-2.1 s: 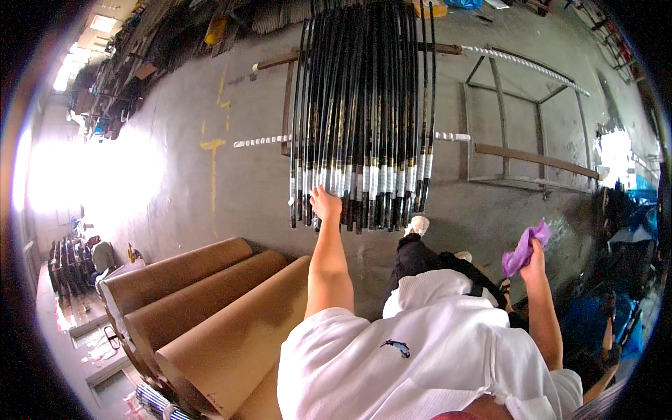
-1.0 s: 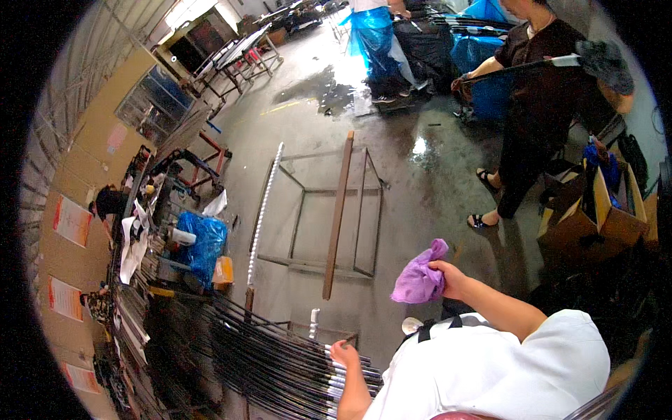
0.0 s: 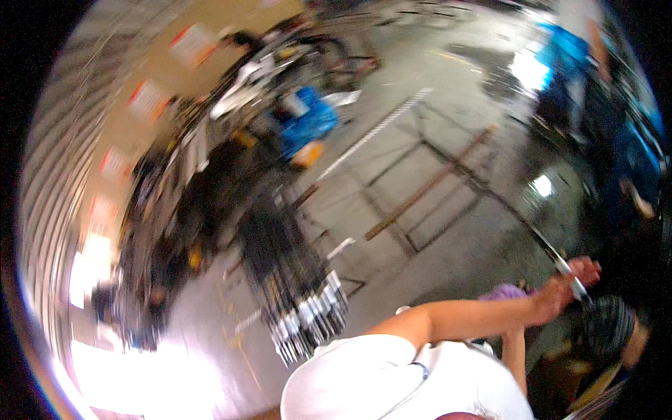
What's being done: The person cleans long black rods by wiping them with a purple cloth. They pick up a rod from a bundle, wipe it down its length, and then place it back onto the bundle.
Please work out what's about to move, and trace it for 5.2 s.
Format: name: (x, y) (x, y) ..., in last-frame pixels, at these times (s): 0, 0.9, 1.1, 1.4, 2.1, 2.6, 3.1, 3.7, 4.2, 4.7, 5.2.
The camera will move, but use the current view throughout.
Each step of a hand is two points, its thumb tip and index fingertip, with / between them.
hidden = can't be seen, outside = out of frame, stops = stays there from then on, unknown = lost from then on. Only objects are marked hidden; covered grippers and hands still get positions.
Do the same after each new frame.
purple cloth: (506, 293) (417, 231) (408, 226) (378, 255) (469, 106) (463, 143) (403, 167) (391, 219) (441, 87) (441, 265) (440, 287)
long black rod with white band: (509, 210) (430, 166) (410, 166) (414, 186) (425, 238) (428, 247) (376, 255) (377, 268) (321, 294) (279, 286) (282, 277)
left hand: (572, 276)/(581, 270) (418, 270)/(410, 269) (401, 272)/(395, 265) (383, 291)/(379, 291) (334, 394)/(330, 390) (329, 407)/(324, 408) (350, 350)/(348, 350) (352, 357)/(345, 345) (331, 412)/(327, 411) (313, 336)/(311, 342) (320, 325)/(310, 324)
right hand: (511, 294)/(502, 291) (428, 223)/(424, 220) (408, 211)/(403, 212) (376, 241)/(377, 243) (475, 86)/(469, 89) (468, 115)/(463, 117) (423, 128)/(409, 134) (389, 200)/(395, 197) (430, 75)/(432, 77) (435, 250)/(438, 248) (436, 274)/(438, 273)

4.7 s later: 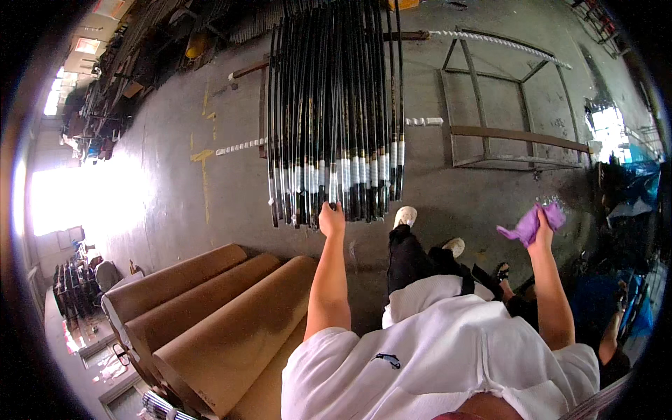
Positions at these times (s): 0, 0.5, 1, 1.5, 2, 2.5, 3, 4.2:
purple cloth: (532, 224) (520, 242) (519, 253) (517, 248) (515, 271) (518, 289) (531, 294) (651, 220)
long black rod with white band: hidden hidden hidden hidden hidden hidden (644, 235) (607, 261)
left hand: (339, 203)/(331, 209) (355, 192)/(341, 185) (361, 192)/(342, 176) (373, 196)/(370, 185) (454, 198)/(456, 194) (577, 354)/(577, 352) (601, 253)/(595, 255) (335, 311)/(322, 314)
right hand: (540, 208)/(537, 205) (527, 229)/(524, 227) (528, 242)/(525, 240) (523, 255)/(519, 246) (519, 272)/(518, 265) (519, 293)/(519, 286) (534, 296)/(533, 286) (660, 200)/(655, 204)

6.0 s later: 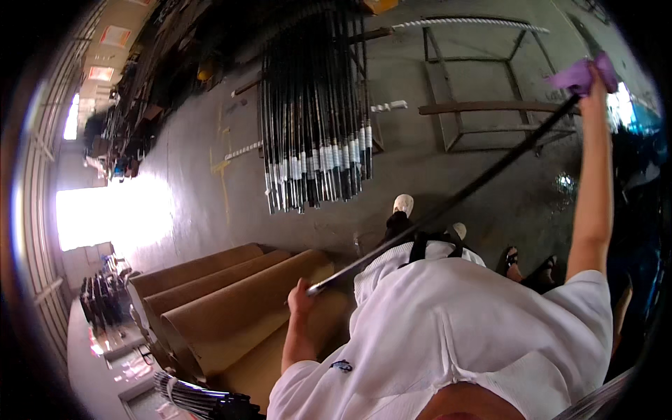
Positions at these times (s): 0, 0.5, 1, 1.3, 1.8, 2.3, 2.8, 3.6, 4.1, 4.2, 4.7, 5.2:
purple cloth: (583, 77) (498, 107) (515, 195) (499, 203) (467, 209) (482, 224) (499, 237) (528, 263) (525, 276) (549, 264) (531, 202) (499, 202)
long black rod with white band: (472, 187) (289, 127) (290, 114) hidden hidden hidden hidden hidden hidden hidden hidden hidden
long black rod with white band: hidden hidden hidden hidden hidden hidden (630, 328) (575, 243) (582, 138) (560, 109) (526, 49) (497, 20)
left hand: (316, 287)/(311, 284) (300, 206)/(299, 215) (298, 178)/(293, 172) (301, 176)/(289, 167) (307, 175)/(299, 163) (380, 183)/(382, 176) (404, 189)/(403, 186) (579, 316)/(576, 321) (614, 217)/(610, 229) (589, 188)/(582, 196) (551, 138)/(548, 128) (511, 122)/(503, 124)
right hand: (583, 65)/(582, 64) (499, 86)/(503, 87) (517, 178)/(518, 180) (503, 188)/(504, 187) (474, 207)/(472, 206) (487, 230)/(484, 219) (503, 241)/(502, 232) (535, 271)/(529, 267) (532, 280)/(532, 268) (556, 272)/(553, 257) (521, 196)/(518, 181) (512, 196)/(507, 182)

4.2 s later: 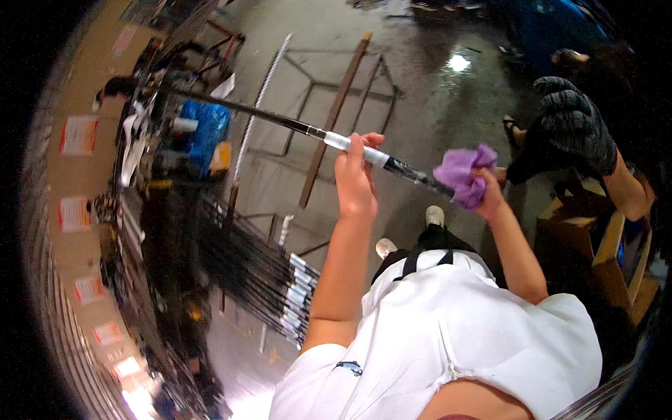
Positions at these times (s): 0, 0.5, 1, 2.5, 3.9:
purple cloth: (464, 173) (339, 221) (345, 234) (299, 125) (299, 92)
long black rod with white band: (294, 125) (232, 151) (211, 160) (321, 182) (338, 227)
left hand: (355, 137)/(367, 144) (282, 186)/(284, 174) (273, 206)/(277, 210) (365, 358)/(362, 363) (357, 364)/(353, 361)
right hand: (476, 170)/(462, 164) (323, 235)/(320, 223) (341, 223)/(337, 214) (284, 107)/(286, 102) (282, 79)/(285, 77)

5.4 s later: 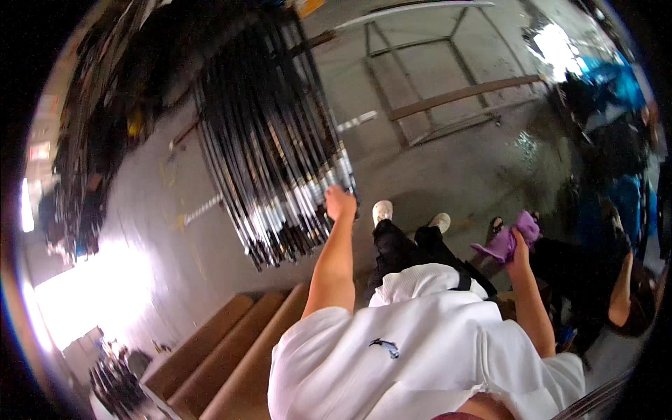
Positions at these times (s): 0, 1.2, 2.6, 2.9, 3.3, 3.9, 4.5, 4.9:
purple cloth: (509, 239) (519, 253) (578, 208) (531, 241) (558, 156) (621, 102) (615, 107) (588, 120)
long black rod with white band: hidden (605, 239) (551, 85) (508, 7) (567, 95) (555, 148) (553, 158) (506, 155)
left hand: (346, 194)/(336, 191) (519, 231)/(515, 229) (565, 190)/(559, 171) (573, 132)/(560, 138) (518, 191)/(509, 177) (343, 292)/(337, 297) (330, 321)/(322, 328) (420, 250)/(410, 263)
right hand: (514, 227)/(509, 227) (522, 247)/(516, 245) (578, 215)/(564, 195) (534, 232)/(526, 211) (567, 145)/(563, 133) (631, 98)/(626, 95) (628, 102)/(623, 96) (616, 100)/(603, 86)

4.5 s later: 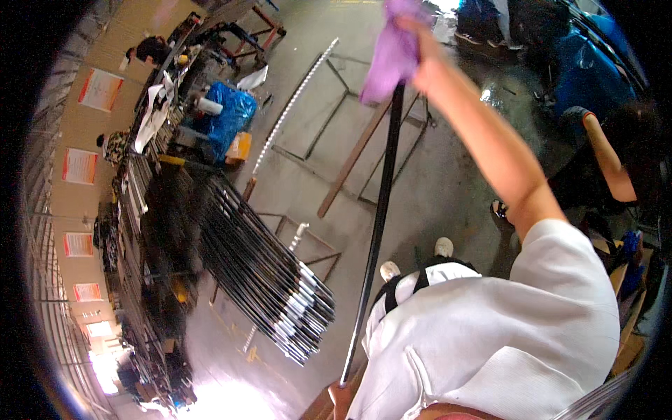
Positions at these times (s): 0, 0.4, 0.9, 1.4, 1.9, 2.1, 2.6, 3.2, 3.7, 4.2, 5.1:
purple cloth: (396, 50) (331, 149) (341, 195) (371, 23) (377, 194) (412, 193) (413, 243) (444, 253) (463, 252) (472, 226) (464, 237)
long black rod with white band: (387, 178) (348, 217) (354, 231) (304, 310) (259, 289) (261, 282) hidden hidden hidden hidden hidden
long black rod with white band: hidden hidden hidden hidden hidden hidden hidden (516, 142) (516, 142) (516, 142) (490, 188)
left hand: (348, 382)/(345, 388) (353, 313)/(355, 325) (339, 326)/(332, 324) (343, 397)/(343, 401) (309, 325)/(308, 329) (308, 315)/(301, 317) (309, 320)/(303, 319) (316, 282)/(324, 252) unknown
right hand: (398, 21)/(390, 25) (327, 89)/(308, 103) (334, 183)/(335, 177) (365, 9)/(353, 15) (363, 181)/(366, 178) (399, 179)/(399, 178) (406, 229)/(407, 231) (443, 243)/(440, 243) (464, 241)/(459, 241) (462, 235)/(459, 233) (464, 242)/(459, 237)

